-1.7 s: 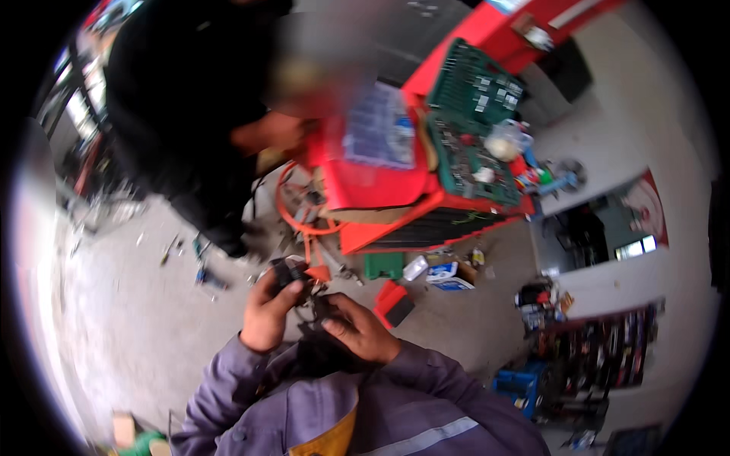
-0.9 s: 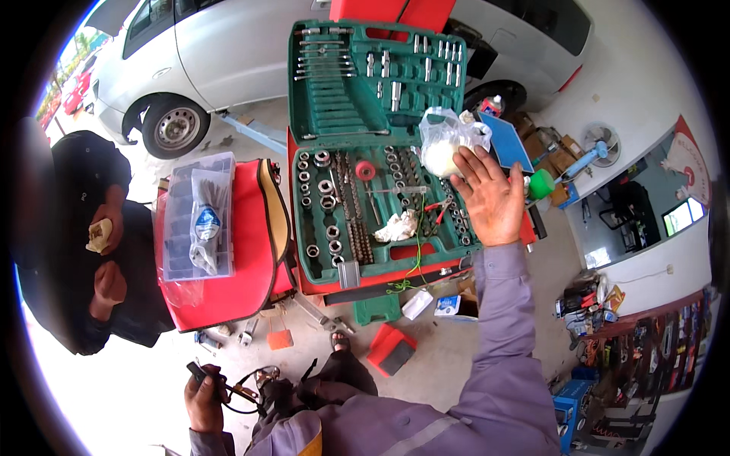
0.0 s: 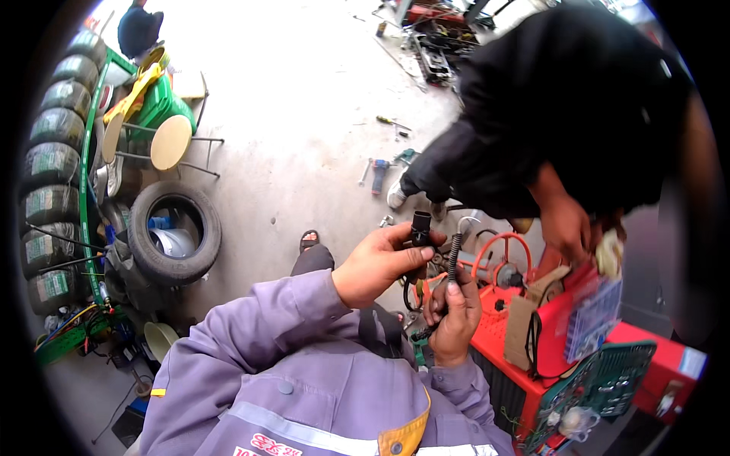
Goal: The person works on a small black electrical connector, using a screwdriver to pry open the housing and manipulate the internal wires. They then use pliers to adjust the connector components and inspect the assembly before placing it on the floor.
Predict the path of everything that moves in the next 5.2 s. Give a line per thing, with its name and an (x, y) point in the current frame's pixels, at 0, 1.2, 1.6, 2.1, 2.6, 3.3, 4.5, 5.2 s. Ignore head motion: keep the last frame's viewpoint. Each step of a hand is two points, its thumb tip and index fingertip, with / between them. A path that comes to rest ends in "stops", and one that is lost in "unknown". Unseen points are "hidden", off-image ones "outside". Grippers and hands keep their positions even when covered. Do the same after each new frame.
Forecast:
black connector with sensor cable: (421, 229) outside (528, 6) (567, 12) outside outside (601, 23) (622, 58)
short black sleeved wire with white tip: (454, 258) outside (530, 10) (570, 14) outside outside hidden hidden
left hand: (434, 255)/(442, 242) outside (533, 7)/(530, 12) (572, 13)/(570, 16) outside outside (602, 24)/(601, 25) (622, 57)/(621, 58)
right hand: (452, 291)/(447, 273) outside (533, 13)/(531, 14) (576, 29)/(575, 30) (553, 7)/(550, 7) (563, 3)/(560, 3) (599, 21)/(599, 24) (615, 51)/(614, 52)

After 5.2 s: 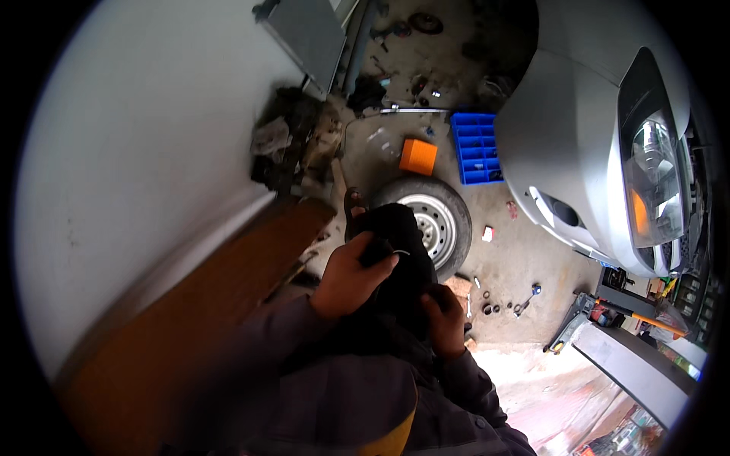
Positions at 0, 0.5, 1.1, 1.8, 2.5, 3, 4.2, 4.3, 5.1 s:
black connector with sensor cable: (374, 250) (363, 23) outside outside outside (488, 6) (448, 45) (448, 48) (425, 66)
short black sleeved wire with white tip: hidden hidden outside outside outside outside (408, 39) (404, 42) (390, 70)
left hand: (392, 259)/(388, 252) (376, 26)/(373, 30) outside outside outside (482, 2)/(477, 5) (443, 39)/(443, 47) (444, 42)/(444, 49) (426, 65)/(420, 71)
right hand: (425, 295)/(424, 290) (422, 217)/(424, 217) (385, 29)/(387, 32) (391, 82)/(383, 91) (332, 90)/(332, 91) outside (415, 38)/(412, 41) (410, 41)/(408, 44) (384, 70)/(377, 76)

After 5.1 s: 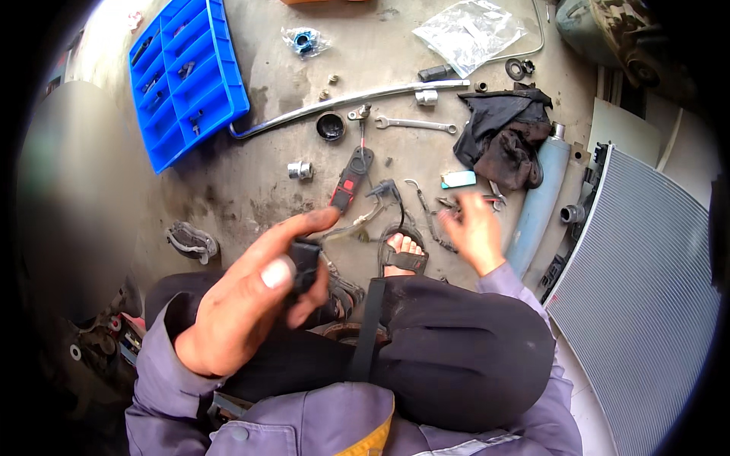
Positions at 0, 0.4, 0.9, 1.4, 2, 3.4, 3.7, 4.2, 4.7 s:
black connector with sensor cable: (303, 262) (386, 275) (400, 350) (371, 279) (257, 171) (366, 233) (286, 198) (260, 186) (244, 191)
red-handled pliers: (459, 205) (459, 205) (459, 205) (459, 206) (460, 207) hidden (434, 210) stops
left hand: (294, 270)/(332, 223) (352, 301)/(367, 226) (349, 377)/(370, 350) (306, 334)/(341, 315) (254, 263)/(272, 242) (334, 261)/(361, 268) (248, 231)/(262, 237) (211, 236)/(242, 234) (221, 257)/(241, 221)
right hand: (444, 218)/(460, 199) (399, 320)/(385, 259) (399, 379)/(375, 313) (461, 312)/(439, 222) (461, 202)/(466, 197) (399, 226)/(360, 207) (479, 177)/(478, 170) (431, 211)/(435, 204) (426, 175)/(429, 167)

